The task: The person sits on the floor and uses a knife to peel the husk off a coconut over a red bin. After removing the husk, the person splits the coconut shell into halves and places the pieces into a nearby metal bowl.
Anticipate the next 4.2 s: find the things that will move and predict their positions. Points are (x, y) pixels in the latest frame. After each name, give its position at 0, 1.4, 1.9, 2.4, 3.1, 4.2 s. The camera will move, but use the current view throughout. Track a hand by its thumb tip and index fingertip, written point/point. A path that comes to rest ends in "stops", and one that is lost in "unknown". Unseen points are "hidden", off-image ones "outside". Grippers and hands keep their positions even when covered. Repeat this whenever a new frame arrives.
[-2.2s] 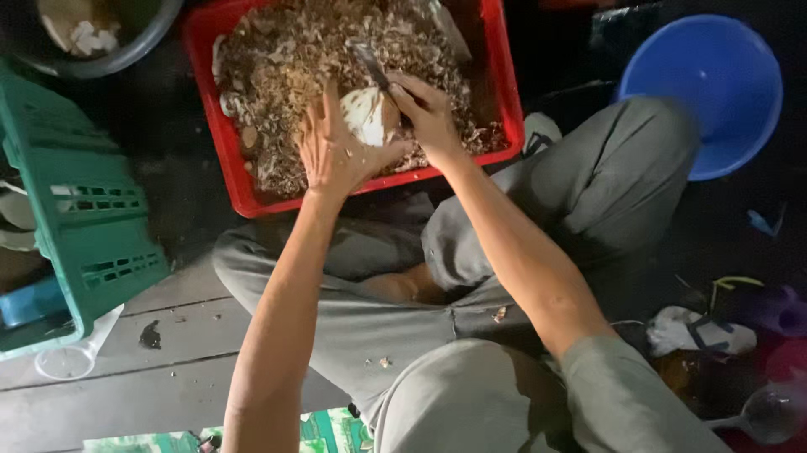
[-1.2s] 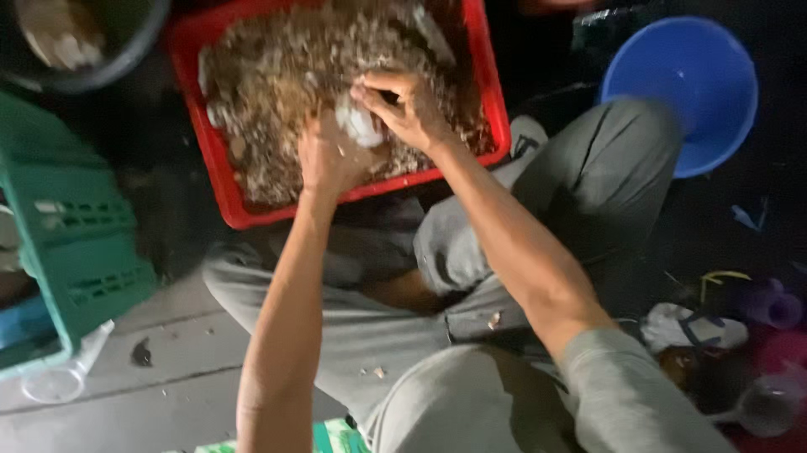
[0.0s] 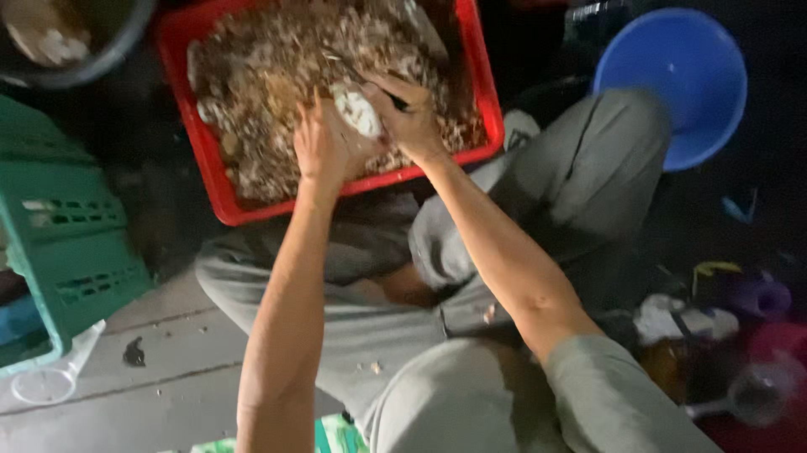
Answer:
peeled white coconut: (356, 115) (343, 115) (351, 117) (336, 119) (348, 120) (350, 118)
small black-handled peeler: (366, 82) (361, 94) (356, 86) (318, 115) (374, 87) (360, 87)
left hand: (359, 127)/(317, 84) (377, 149)/(325, 108) (356, 138)/(336, 113) (371, 134)/(340, 113) (376, 147)/(328, 93) (371, 147)/(317, 96)
right hand: (365, 98)/(361, 95) (365, 115)/(358, 98) (357, 111)/(352, 100) (353, 116)/(349, 107) (368, 102)/(362, 100) (355, 108)/(351, 100)

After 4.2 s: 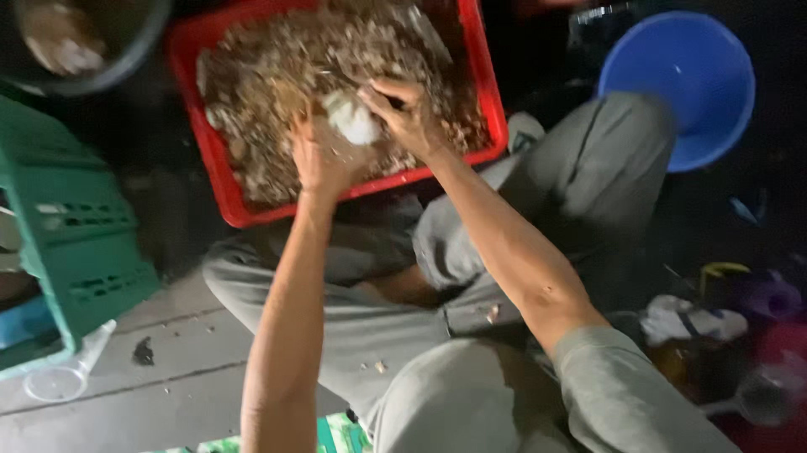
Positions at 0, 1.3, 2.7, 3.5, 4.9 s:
small black-handled peeler: (362, 88) (322, 105) (330, 104) (336, 108) (374, 75)
left hand: (373, 148)/(319, 97) (366, 124)/(343, 108) (359, 130)/(329, 100) (377, 129)/(314, 87) (357, 150)/(328, 98)
right hand: (357, 109)/(353, 101) (351, 114)/(347, 103) (338, 113)/(341, 112) (361, 108)/(357, 103) (374, 89)/(368, 83)

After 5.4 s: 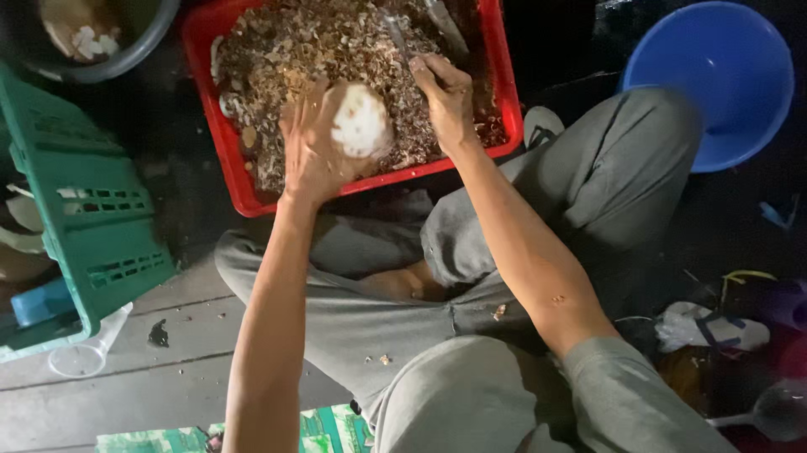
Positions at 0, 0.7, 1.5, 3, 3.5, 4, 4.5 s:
peeled white coconut: (359, 122) (356, 129) (358, 130) (361, 111) (364, 113) (362, 110) (363, 106)
small black-handled peeler: (402, 45) (394, 45) (360, 84) (372, 80) (386, 60) (373, 70) (376, 65)
left hand: (387, 160)/(344, 85) (378, 156)/(341, 94) (379, 144)/(335, 96) (381, 130)/(339, 108) (393, 149)/(321, 74) (396, 139)/(331, 86) (397, 131)/(328, 75)
right hand: (415, 69)/(407, 67) (413, 66)/(408, 71) (358, 107)/(357, 99) (364, 106)/(360, 97) (398, 90)/(391, 83) (376, 92)/(374, 82) (382, 95)/(375, 79)

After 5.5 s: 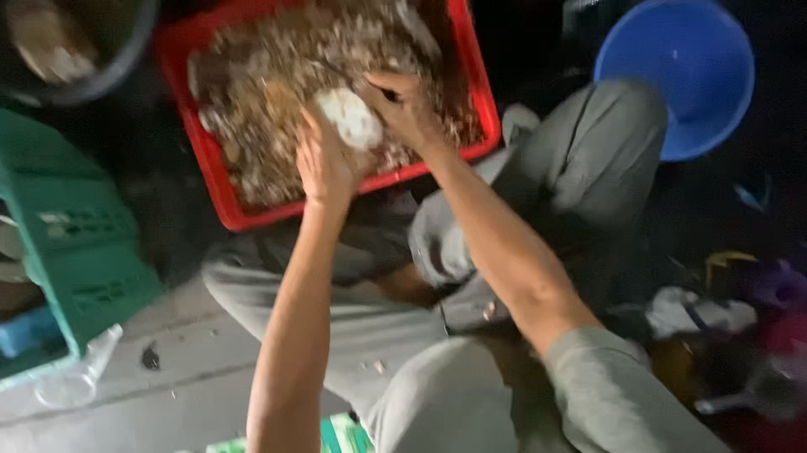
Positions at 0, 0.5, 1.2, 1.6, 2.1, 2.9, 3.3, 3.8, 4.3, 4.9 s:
small black-handled peeler: (359, 82) (395, 54) (395, 55) (394, 50) (377, 94) (370, 99) (361, 78) (358, 88) (335, 99) (327, 91)
left hand: (356, 145)/(306, 112) (388, 133)/(327, 85) (313, 116)/(310, 110) (310, 117)/(306, 118) (376, 135)/(334, 97) (378, 131)/(346, 102) (377, 123)/(338, 96) (373, 135)/(336, 104) (379, 143)/(313, 88) (380, 143)/(322, 93)
right hand: (363, 100)/(364, 88) (407, 75)/(401, 71) (408, 73)/(400, 65) (406, 74)/(400, 62) (369, 97)/(367, 99) (366, 102)/(360, 96) (360, 101)/(357, 94) (360, 103)/(355, 91) (366, 103)/(361, 92) (352, 102)/(349, 97)

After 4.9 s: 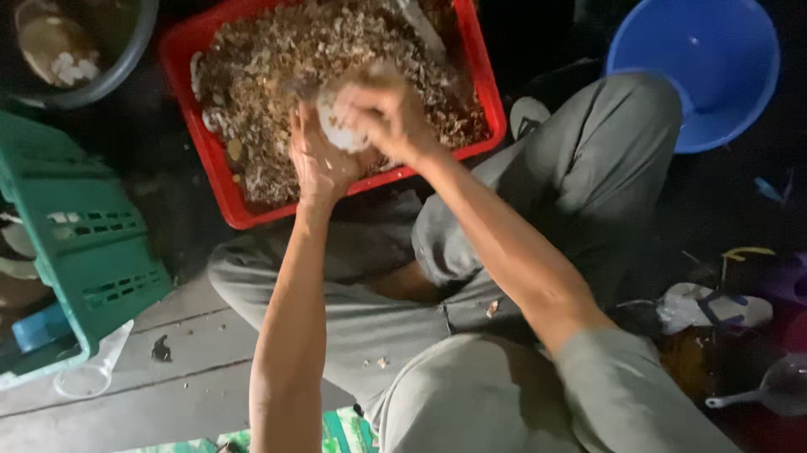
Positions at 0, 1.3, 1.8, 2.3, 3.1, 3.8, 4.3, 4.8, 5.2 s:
peeled white coconut: (342, 121) (340, 110) (354, 125) (354, 122) (347, 122) (347, 140) (338, 127) (346, 120) (336, 125)
small black-handled peeler: (323, 93) (353, 66) (390, 59) (367, 82) (379, 64) (311, 129) (351, 110) (350, 79) (377, 81)
large steel knife: (421, 28) (421, 28) (421, 28) (421, 28) (421, 28) (421, 28) (421, 28) (421, 28) (412, 11)
left hand: (378, 144)/(318, 95) (359, 138)/(302, 88) (384, 143)/(324, 91) (357, 131)/(314, 93) (379, 143)/(307, 89) (375, 133)/(320, 91) (369, 132)/(316, 99) (378, 141)/(312, 90) (389, 161)/(313, 89)
right hand: (347, 104)/(345, 98) (368, 87)/(363, 78) (391, 83)/(382, 76) (347, 102)/(345, 94) (391, 86)/(384, 75) (339, 111)/(339, 100) (358, 117)/(351, 107) (359, 90)/(353, 79) (425, 20)/outside

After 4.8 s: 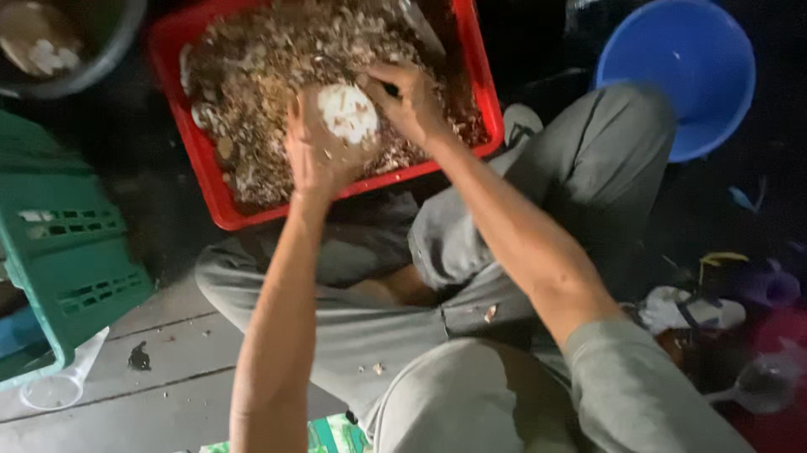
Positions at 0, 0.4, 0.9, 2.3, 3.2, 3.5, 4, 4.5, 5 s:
peeled white coconut: (347, 116) (339, 118) (324, 116) (313, 131) (274, 149) (274, 149) (274, 149) (324, 124) (328, 129)
small black-handled peeler: (353, 74) (380, 79) (413, 86) stops
large steel knife: (420, 28) (412, 13) (424, 2) (367, 113) (383, 147) (382, 135) (394, 169) (363, 131) (367, 125)
left hand: (375, 140)/(309, 85) (386, 160)/(312, 83) (383, 160)/(296, 89) (387, 147)/(298, 104) (392, 37)/outside (409, 54)/outside (431, 101)/(405, 7) (361, 130)/(308, 111) (350, 117)/(309, 101)
right hand: (357, 88)/(351, 76) (423, 22)/(430, 3) (433, 19)/(431, 6) (420, 173)/(413, 137) (404, 179)/(393, 142) (401, 175)/(392, 139) (403, 181)/(392, 148) (411, 179)/(406, 146) (427, 167)/(413, 139)

